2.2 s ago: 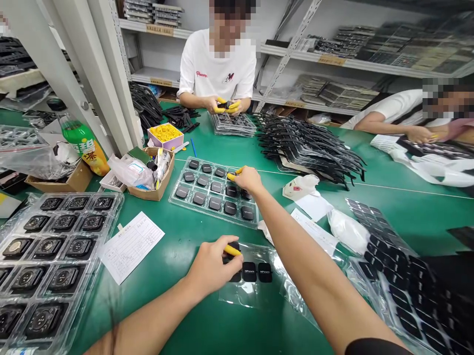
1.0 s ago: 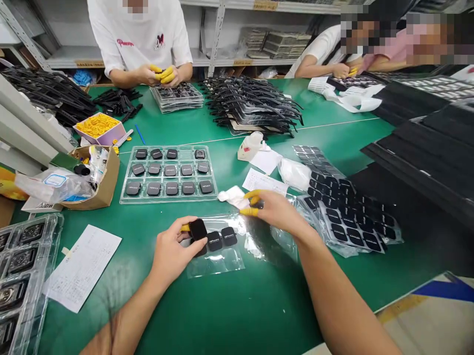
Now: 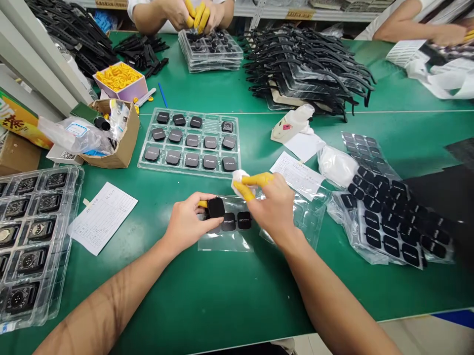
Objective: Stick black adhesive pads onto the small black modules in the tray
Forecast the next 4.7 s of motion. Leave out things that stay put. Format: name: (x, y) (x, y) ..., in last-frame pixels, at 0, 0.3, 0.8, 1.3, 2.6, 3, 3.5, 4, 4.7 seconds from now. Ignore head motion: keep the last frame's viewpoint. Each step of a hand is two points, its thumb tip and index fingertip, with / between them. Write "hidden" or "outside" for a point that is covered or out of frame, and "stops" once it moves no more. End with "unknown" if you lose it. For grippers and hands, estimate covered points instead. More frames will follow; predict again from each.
small black watch module: (216, 207) (214, 206) (220, 217) (225, 227) (208, 202) (212, 204) (211, 207) (209, 206) (205, 203)
white wiping cloth: (239, 180) (241, 182) (261, 178) stops
clear backing strip with black adhesive pads: (229, 221) (229, 221) (229, 221) (230, 204) (232, 216) (231, 217) (230, 219) (228, 220) (218, 216)
black adhesive pad: hidden hidden hidden hidden (219, 199) (215, 204) (213, 206) (210, 206) (205, 202)
left hand: (220, 219)/(216, 199) (220, 219)/(215, 200) (224, 226)/(225, 209) (227, 236)/(234, 222) (218, 215)/(213, 192) stops
right hand: (228, 189)/(228, 190) (228, 189)/(229, 191) (240, 203)/(234, 190) (245, 193)/(240, 197) (230, 199)/(229, 193) (224, 205)/(225, 197) (220, 203)/(222, 199) (218, 205)/(220, 199) (229, 200)/(229, 176)

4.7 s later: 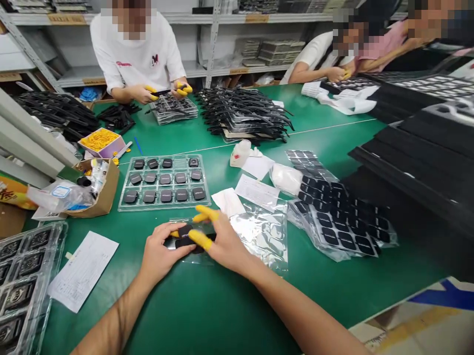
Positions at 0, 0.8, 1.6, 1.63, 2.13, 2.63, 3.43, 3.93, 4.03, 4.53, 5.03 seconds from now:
small black watch module: (186, 234) (180, 163) stops
small black watch module: (193, 163) (193, 163) (193, 160) (193, 159) (182, 233) (184, 234) (184, 233) (185, 236) (184, 233) (185, 236) (185, 241)
white wiping cloth: (228, 202) (228, 202) (228, 202) (228, 202) (228, 202) (228, 202) (195, 227) (191, 237) (185, 228) (214, 207) (214, 207)
clear backing strip with black adhesive pads: (194, 245) (196, 248) (183, 249) (184, 247) (179, 243) (182, 243) (189, 251) (189, 251) (189, 251) (199, 233) (200, 230)
black adhesive pad: (186, 233) (180, 163) stops
black adhesive pad: hidden (210, 246) (199, 250) (201, 247) hidden hidden (204, 247) (208, 240) (208, 239) (212, 232) (212, 228)
left hand: (191, 244)/(186, 226) (181, 234)/(188, 233) (175, 234)/(181, 224) (177, 235)/(181, 224) (193, 245)/(187, 223) (190, 241)/(185, 225) (189, 244)/(186, 224) (190, 246)/(187, 226) stops

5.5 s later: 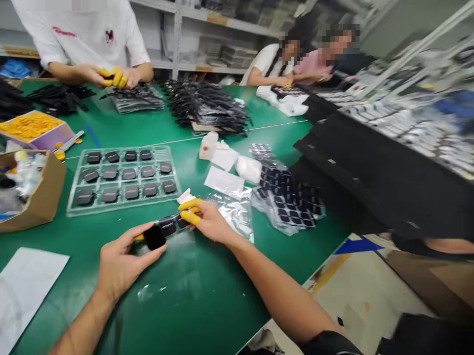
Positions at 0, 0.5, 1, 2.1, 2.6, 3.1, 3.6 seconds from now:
small black watch module: (154, 237) (165, 233) (169, 236) (160, 237) (166, 233) (165, 156) (161, 156)
clear backing strip with black adhesive pads: (170, 226) (169, 225) (151, 237) (165, 228) (170, 228) (161, 227) (160, 227)
black adhesive pad: (182, 220) (173, 228) (164, 237) (158, 237) (165, 233) (164, 156) (161, 156)
left hand: (161, 243)/(152, 225) (165, 246)/(160, 224) (167, 249)/(165, 225) (165, 246)/(159, 225) stops
right hand: (179, 216)/(180, 211) (193, 209)/(195, 208) (156, 233)/(167, 228) (165, 253)/(155, 232) (175, 218)/(174, 202) (156, 157)/(163, 155) unknown

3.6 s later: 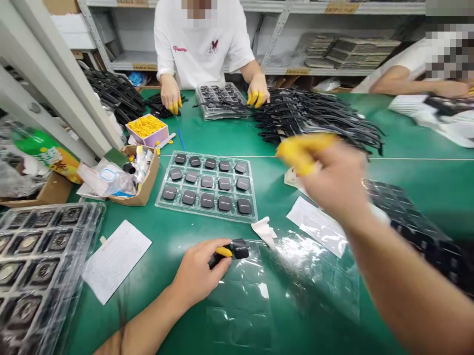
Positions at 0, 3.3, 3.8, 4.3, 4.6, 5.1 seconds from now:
clear plastic tray of black modules: (36, 274) (36, 274) (36, 274) (36, 274) (36, 274) (14, 295)
clear backing strip with black adhesive pads: (236, 249) (265, 282) stops
black adhesive pad: (240, 249) (270, 287) stops

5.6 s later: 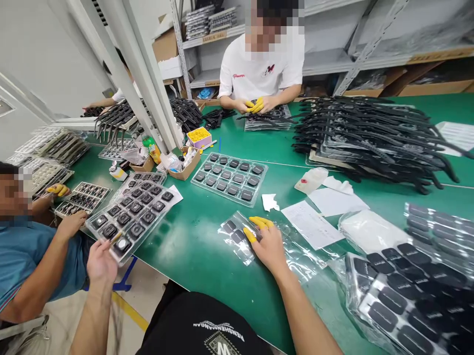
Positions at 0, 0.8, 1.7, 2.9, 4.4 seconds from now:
small black watch module: hidden (251, 188) (244, 187) (226, 197) (230, 200)
white wiping cloth: (270, 202) (270, 202) (270, 202) (270, 202) (237, 192)
clear plastic tray of black modules: (133, 214) (231, 170) (226, 169) stops
right hand: (246, 229)/(248, 220) (258, 168)/(261, 166) (244, 205)/(247, 199) (287, 213)/(293, 223) (236, 195)/(236, 197)

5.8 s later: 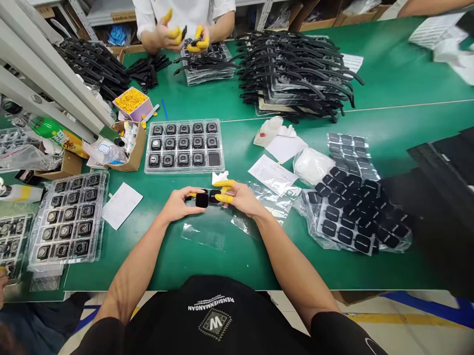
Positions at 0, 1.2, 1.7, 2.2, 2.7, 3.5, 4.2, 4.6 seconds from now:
small black watch module: (201, 199) (205, 197) (205, 196) (205, 196) (206, 198) (208, 199) (213, 161) hidden
clear backing strip with black adhesive pads: (213, 196) (197, 201) (197, 202) (196, 202) (197, 203) (199, 204) (203, 197) (202, 198)
black adhesive pad: (215, 196) (205, 195) (206, 196) (206, 197) (207, 199) (209, 199) (214, 161) hidden
left hand: (204, 212)/(203, 195) (210, 205)/(207, 189) (210, 205)/(208, 188) (211, 205)/(207, 189) (211, 208)/(208, 191) (210, 208)/(209, 193) (205, 199)/(202, 183) (204, 199)/(202, 184)
right hand: (214, 198)/(213, 189) (206, 191)/(211, 189) (206, 191)/(211, 190) (206, 192)/(212, 189) (205, 193)/(210, 186) (201, 198)/(208, 183) (213, 152)/(214, 153) (193, 164)/(196, 156)

